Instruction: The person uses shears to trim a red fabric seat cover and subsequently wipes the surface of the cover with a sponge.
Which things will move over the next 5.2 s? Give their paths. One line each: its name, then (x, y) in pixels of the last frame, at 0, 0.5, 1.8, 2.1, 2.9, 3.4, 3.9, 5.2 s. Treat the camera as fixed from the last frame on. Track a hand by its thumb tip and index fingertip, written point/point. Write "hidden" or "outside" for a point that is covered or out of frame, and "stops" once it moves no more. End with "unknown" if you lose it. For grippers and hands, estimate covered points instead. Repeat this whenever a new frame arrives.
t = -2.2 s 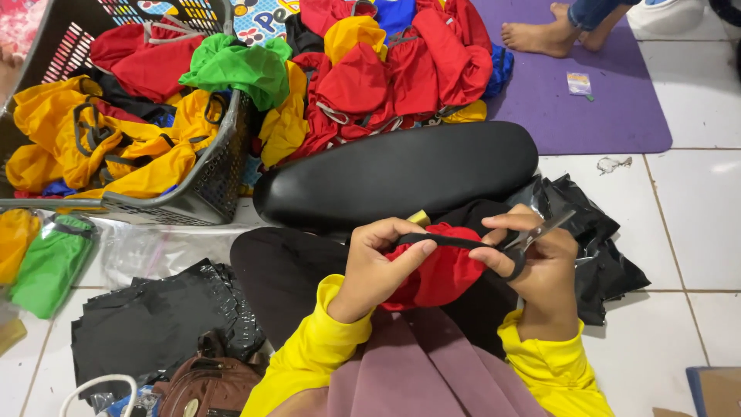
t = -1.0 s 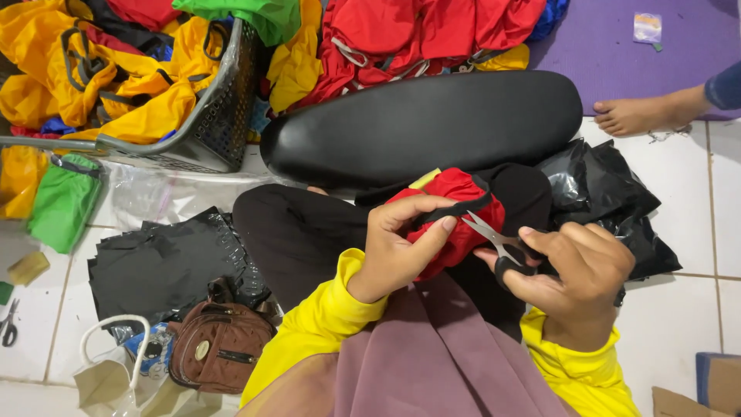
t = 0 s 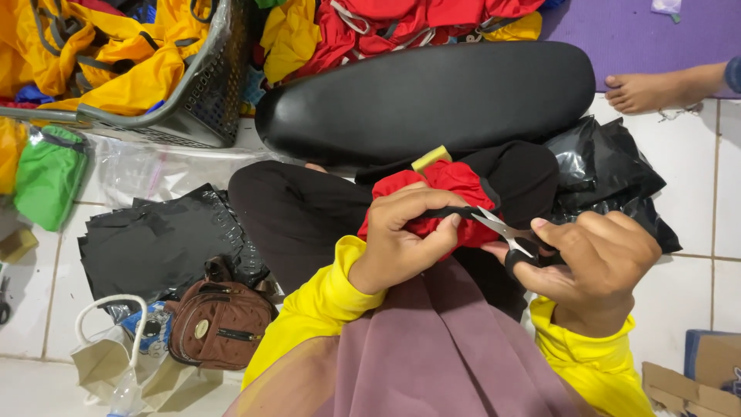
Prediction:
red fabric seat cover: (440, 199) (444, 203) (452, 215) (448, 219) (518, 172) (550, 222) (442, 167) (442, 130)
black-handled shears: (509, 235) (513, 236) (516, 239) (599, 222) (713, 173) outside (622, 136) (638, 142)
left hand: (454, 223)/(463, 205) (454, 227)/(462, 209) (442, 220)/(455, 208) (433, 211)/(443, 196) (417, 253)/(431, 211) (370, 167)/(378, 177) (342, 146)/(359, 114) (288, 121)/(291, 85)
right hand: (507, 232)/(544, 233) (521, 231)/(541, 229) (524, 237)/(544, 233) (528, 215)/(578, 190) (675, 149)/(705, 131) (711, 163)/(733, 137) (610, 152)/(616, 128) (645, 163)/(626, 140)

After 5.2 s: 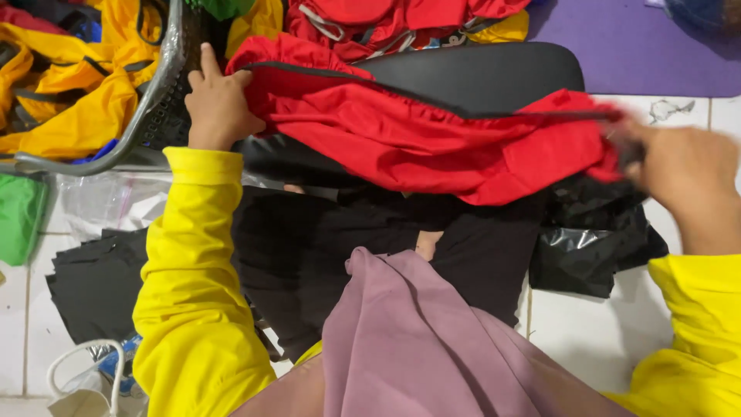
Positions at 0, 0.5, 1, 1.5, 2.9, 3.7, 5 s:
red fabric seat cover: (423, 133) (417, 120) (421, 99) (394, 86) (422, 69) (398, 102) (407, 131)
black-handled shears: (628, 148) (621, 135) (641, 119) (599, 128) hidden (508, 257) (488, 258)
left hand: (246, 121)/(245, 78) (245, 151)/(242, 84) (242, 139)/(228, 62) (256, 120)/(206, 78) (246, 84)/(207, 42) (252, 158)/(266, 163) (261, 130)/(271, 123)
right hand: (633, 172)/(615, 144) (638, 154)/(611, 109) (648, 138)/(636, 88) (621, 139)/(617, 97) unknown

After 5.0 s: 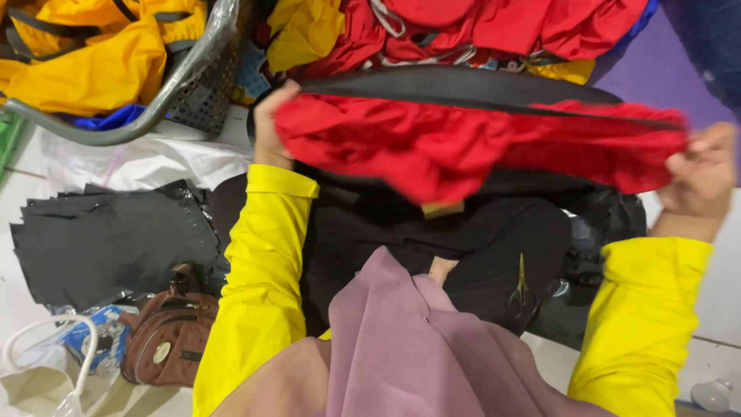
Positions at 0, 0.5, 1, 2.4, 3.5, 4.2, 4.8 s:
red fabric seat cover: (469, 141) (452, 140) (424, 140) (435, 158) (439, 148) (435, 148) (435, 132)
black motorcycle seat: (446, 90) (446, 90) (438, 89) (464, 91) (443, 145) (439, 146) (402, 61)
left hand: (311, 98)/(323, 93) (303, 82)/(309, 69) (241, 121)/(250, 101) (462, 110)/(473, 89) (472, 71)/(454, 74) (471, 75)/(457, 82) (428, 112)/(436, 92)
right hand: (668, 161)/(688, 138) (533, 164)/(534, 144) (530, 190)/(547, 131) (535, 207)/(572, 164) (608, 131)/(590, 136) (613, 145)/(603, 133) (539, 165)/(540, 161)

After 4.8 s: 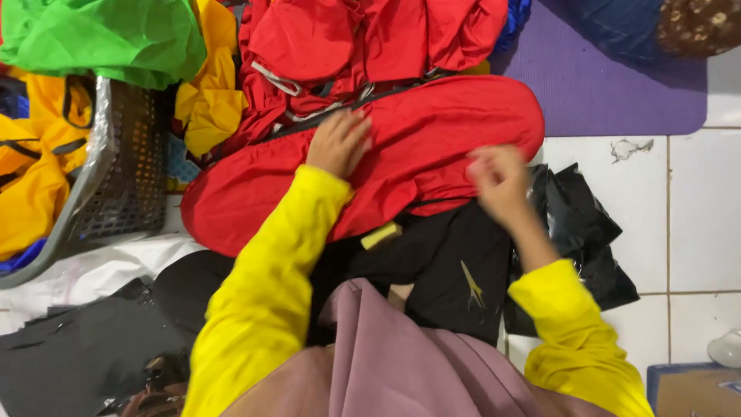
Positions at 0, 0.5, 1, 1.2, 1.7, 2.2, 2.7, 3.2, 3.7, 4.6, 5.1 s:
red fabric seat cover: (376, 156) (374, 148) (370, 155) (363, 160) (362, 149) (358, 144) (367, 135) (363, 148) (364, 150) (369, 146) (370, 142)
yellow sponge: (381, 235) (381, 235) (381, 235) (381, 235) (364, 230) (378, 241) (325, 163) (411, 108) (371, 131) (396, 108) (312, 156)
left hand: (364, 139)/(365, 121) (338, 214)/(329, 174) (319, 193)/(307, 175) (302, 180)/(275, 151) (297, 167)/(266, 138) (336, 194)/(322, 147) (332, 194)/(318, 142) (323, 176)/(316, 160) (314, 175)/(310, 174) (320, 173)/(294, 134) (318, 174)/(287, 133)
right hand: (483, 160)/(483, 156) (396, 228)/(387, 203) (401, 226)/(403, 223) (410, 234)/(405, 222) (380, 232)/(375, 217) (400, 223)/(387, 218) (333, 176)/(324, 159) (400, 129)/(404, 115) (372, 142)/(381, 140) (403, 127)/(399, 124) (334, 162)/(326, 148)

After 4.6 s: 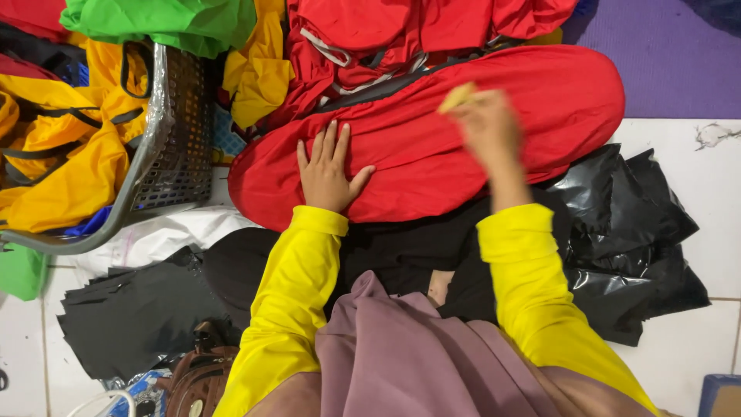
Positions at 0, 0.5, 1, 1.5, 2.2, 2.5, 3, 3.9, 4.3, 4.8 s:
yellow sponge: (459, 98) (368, 149) (431, 96) (568, 87) (530, 99) (437, 127) (416, 132) (544, 73) (422, 106) (422, 95)
black motorcycle seat: (376, 93) (376, 93) (376, 93) (376, 93) (376, 93) (376, 93) (376, 93) (376, 93) (376, 93) (355, 106)
left hand: (373, 166)/(348, 125) (370, 167)/(341, 124) (367, 164)/(341, 126) (353, 149)/(350, 136) (378, 159)/(378, 144) (413, 185)/(410, 183) (400, 169)/(391, 134) (399, 165)/(375, 124) (344, 172)/(329, 137) (269, 160)/(244, 150)
right hand: (463, 119)/(459, 116) (389, 155)/(382, 141) (443, 119)/(447, 103) (534, 95)/(544, 89) (516, 116)/(522, 107) (454, 140)/(453, 132) (438, 131)/(442, 123) (534, 92)/(544, 90) (443, 121)/(442, 111) (422, 123)/(418, 113)

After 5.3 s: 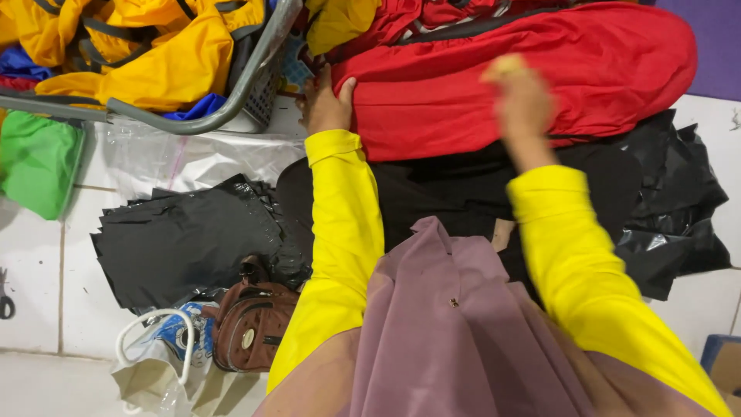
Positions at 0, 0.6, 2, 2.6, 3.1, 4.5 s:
red fabric seat cover: (498, 87) (511, 79) (498, 91) (497, 90) (497, 86) (514, 87)
yellow sponge: (505, 68) (419, 105) (551, 49) (532, 99) (508, 52) (504, 127)
black motorcycle seat: (457, 31) (475, 25) (464, 36) stops
left hand: (353, 80)/(327, 66) (378, 129)/(346, 63) (441, 99)/(424, 54) (453, 137)/(451, 71) (450, 135)/(453, 67) (477, 140)/(486, 90)
right hand: (498, 83)/(490, 80) (432, 130)/(428, 112) (541, 75)/(534, 62) (538, 126)/(524, 113) (531, 67)/(525, 44) (525, 131)/(514, 115)

